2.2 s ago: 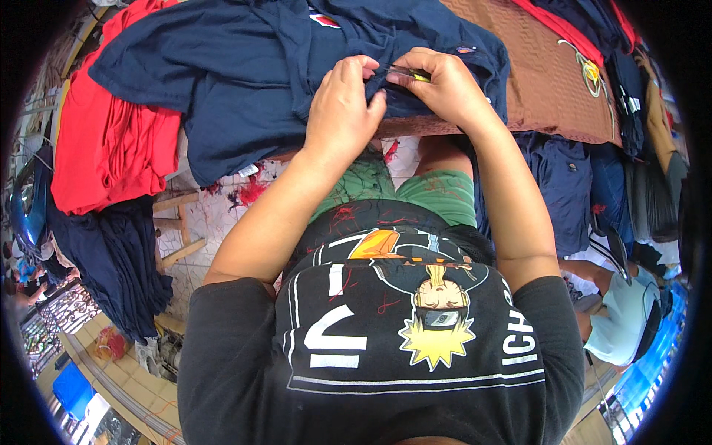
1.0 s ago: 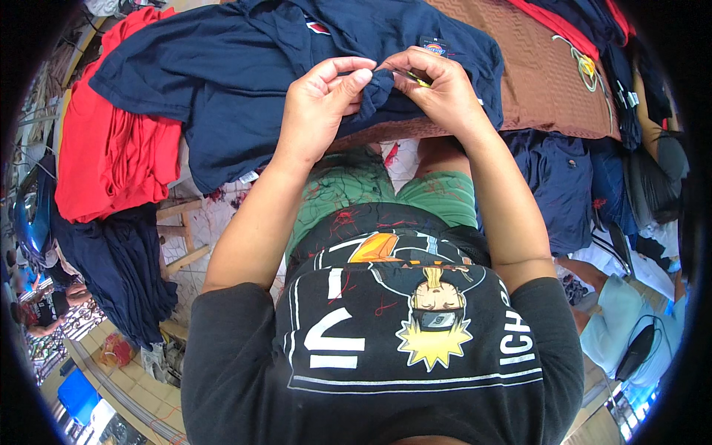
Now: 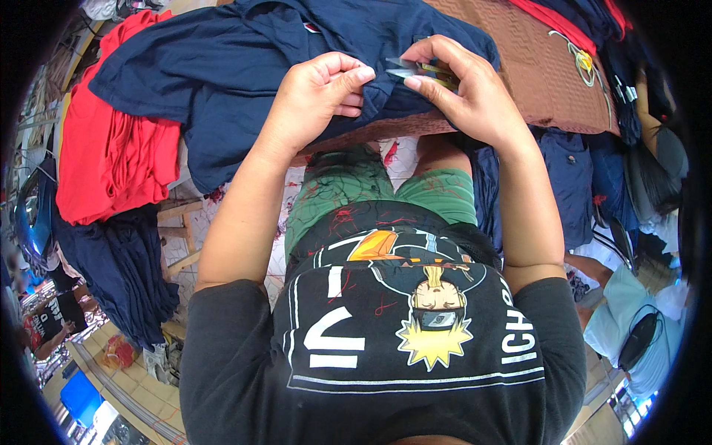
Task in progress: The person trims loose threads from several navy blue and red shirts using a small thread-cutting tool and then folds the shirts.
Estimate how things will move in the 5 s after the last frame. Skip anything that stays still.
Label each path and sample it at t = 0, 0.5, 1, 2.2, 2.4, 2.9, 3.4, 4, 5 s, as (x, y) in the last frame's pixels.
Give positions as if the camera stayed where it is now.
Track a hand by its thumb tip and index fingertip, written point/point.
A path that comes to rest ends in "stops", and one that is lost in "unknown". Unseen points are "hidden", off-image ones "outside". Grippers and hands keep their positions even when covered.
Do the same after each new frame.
navy blue T-shirt: (276, 76) (279, 74) (273, 71) (262, 62) (286, 50) (284, 52) (272, 56) (271, 63) (275, 70)
yellow thread snips: (421, 72) (415, 86) (414, 89) (450, 75) (450, 74) (449, 74) (436, 90) (407, 90) (467, 87)
left hand: (371, 71)/(372, 75) (377, 67)/(373, 75) (373, 98)/(357, 101) (364, 86)/(357, 58) (358, 70)/(354, 67) (363, 92)/(362, 68) (364, 75)/(359, 81) (373, 84)/(367, 85) (330, 128)/(319, 113)
right hand: (410, 84)/(413, 60) (408, 93)/(410, 78) (409, 96)/(412, 79) (413, 75)/(415, 74) (416, 75)/(415, 76) (415, 75)/(415, 80) (410, 89)/(421, 85) (395, 101)/(400, 85) (441, 87)/(426, 69)

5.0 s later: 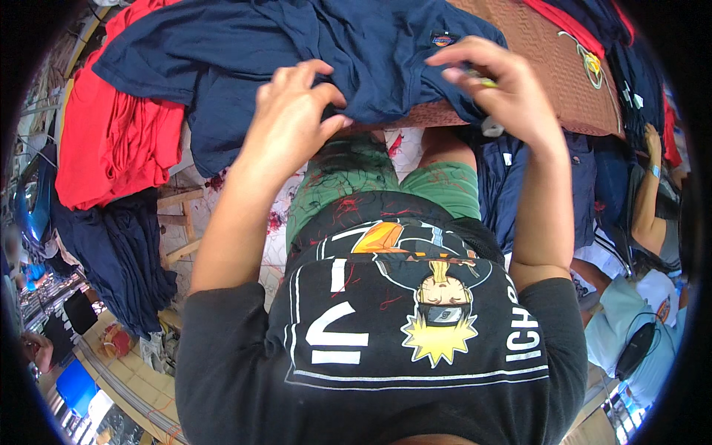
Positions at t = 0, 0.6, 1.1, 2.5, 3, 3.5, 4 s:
navy blue T-shirt: (284, 53) (265, 44) (271, 36) (301, 74) (318, 68) (347, 53) (363, 61)
yellow thread snips: (478, 78) (432, 53) (460, 30) hidden hidden (611, 48) (479, 79)
left hand: (338, 113)/(328, 97) (345, 32)/(359, 10) (368, 47)/(377, 41) (480, 134)/(487, 114) (297, 58)/(312, 36) (317, 11)/outside (373, 70)/(371, 44)
right hand: (452, 77)/(438, 58) (406, 51)/(412, 29) (424, 28)/(421, 30) outside (535, 441)/(544, 426) (582, 27)/(583, 18) (446, 72)/(449, 57)

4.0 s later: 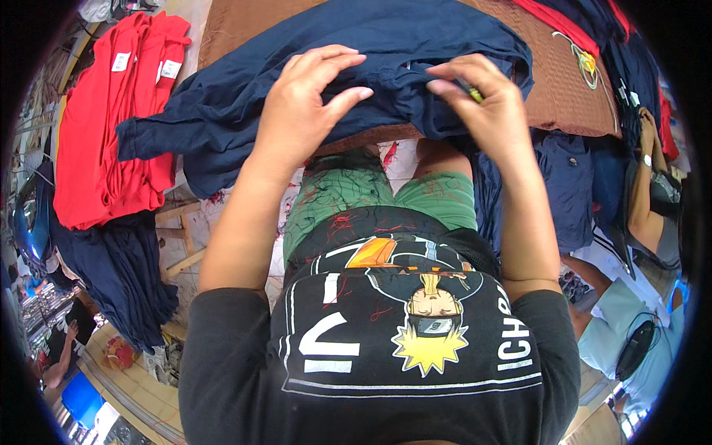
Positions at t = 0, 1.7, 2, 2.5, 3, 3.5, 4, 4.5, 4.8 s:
navy blue T-shirt: (350, 78) (323, 63) (317, 70) (317, 67) (333, 38) (332, 58) (314, 68) (306, 71) (310, 53)
yellow thread snips: (471, 91) (451, 100) (453, 107) (447, 111) (445, 112) (445, 122) (438, 131) (435, 103) (439, 104)
left hand: (360, 87)/(358, 60) (410, 101)/(407, 93) (409, 90)/(404, 86) (411, 85)/(407, 83) (392, 96)/(387, 95) (375, 117)/(368, 94) (386, 83)/(389, 86) (388, 77)/(390, 81) (383, 100)/(378, 123)
right hand: (436, 86)/(439, 69) (432, 101)/(438, 85) (447, 118)/(449, 98) (439, 116)/(443, 103) (438, 118)/(444, 101) (415, 125)/(425, 108) (422, 132)/(426, 114) (421, 112)/(434, 96) (427, 111)/(441, 95)

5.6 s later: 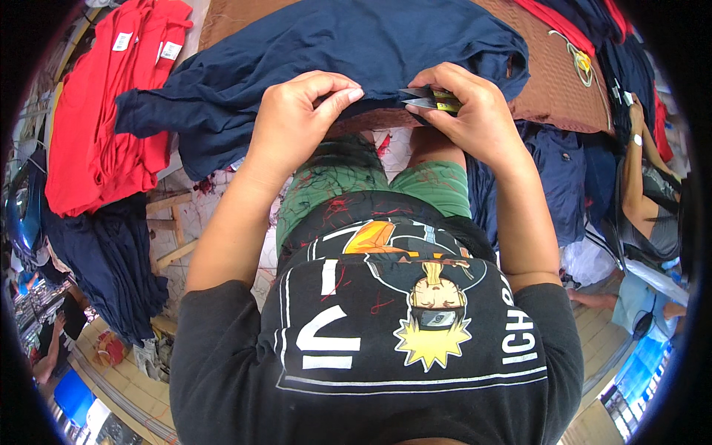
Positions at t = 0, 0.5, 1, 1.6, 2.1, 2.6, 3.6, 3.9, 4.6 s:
navy blue T-shirt: (323, 61) (313, 48) (334, 68) (323, 72) (307, 78) (326, 76) (327, 89) (328, 86) (323, 82)
yellow thread snips: (434, 100) (406, 82) (442, 79) (414, 86) (414, 85) (428, 75) (452, 59) (451, 60) (445, 64)
left hand: (355, 95)/(352, 87) (358, 76)/(357, 74) (250, 103)/(293, 144) (324, 132)/(321, 126) (321, 134)/(298, 118) (220, 199)/(218, 189) (308, 177)/(296, 164) (268, 194)/(251, 188) (395, 127)/(391, 117)
right hand: (422, 110)/(420, 84) (396, 89)/(399, 75) (415, 92)/(416, 70) (396, 88)/(389, 69) (400, 90)/(393, 71) (557, 353)/(515, 364) (435, 54)/(435, 51) (432, 54)/(435, 56) (429, 53)/(430, 50)

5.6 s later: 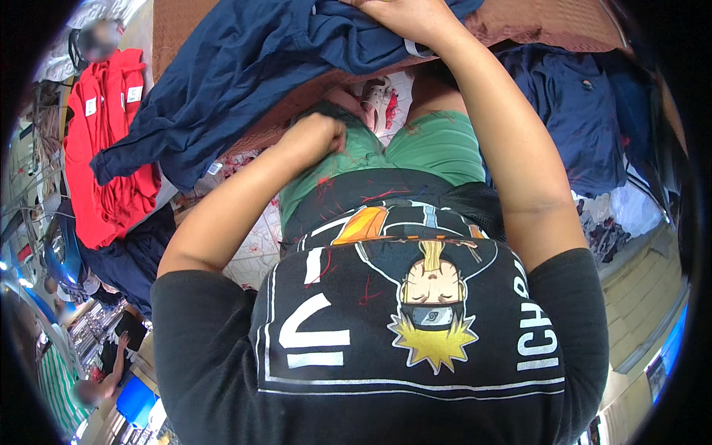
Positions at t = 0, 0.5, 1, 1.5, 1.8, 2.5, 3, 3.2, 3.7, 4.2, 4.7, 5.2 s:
navy blue T-shirt: (261, 65) (260, 66) (259, 67) (270, 55) (294, 31) (249, 45) (292, 47) (286, 52) (242, 24) (116, 29) (244, 22) (166, 52)
yellow thread snips: hidden hidden outside outside (595, 11) (463, 21) outside outside stops
left hand: (338, 148)/(341, 134) (382, 92)/(378, 76) (445, 130)/(448, 108) (374, 107)/(365, 100) (407, 133)/(407, 123) outside (200, 32)/(242, 5) (206, 36)/(239, 11) (94, 31)/outside unknown

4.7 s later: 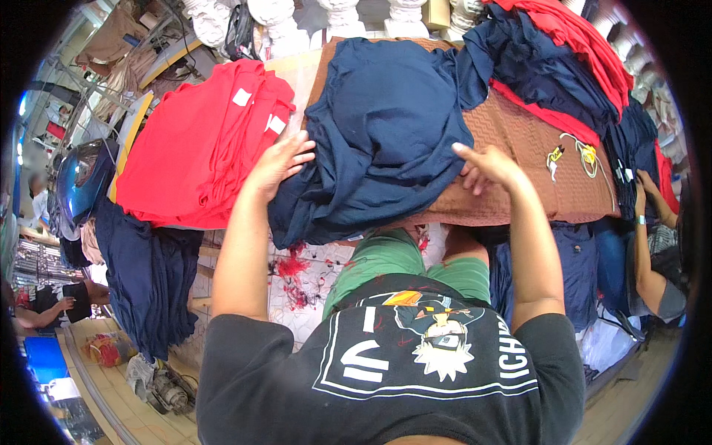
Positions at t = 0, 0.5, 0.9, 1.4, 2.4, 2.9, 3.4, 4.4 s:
navy blue T-shirt: (384, 139) (366, 133) (326, 151) (56, 295) (137, 277) (137, 277) (137, 277) hidden
red T-shirt: (200, 145) (200, 145) (200, 145) (200, 145) (200, 145) (200, 145) (207, 152) (231, 114)
left hand: (299, 131)/(307, 137) (226, 119)/(222, 119) (227, 106)/(243, 96) (45, 238)/(51, 231) outside (361, 182)/(352, 165) (212, 193)/(199, 173) (223, 41)/(235, 18)
right hand: (454, 148)/(468, 175) (496, 81)/(500, 67) (427, 182)/(420, 160) (390, 122)/(379, 111) outside (432, 183)/(429, 164) (431, 170)/(429, 156) (544, 146)/(555, 143)

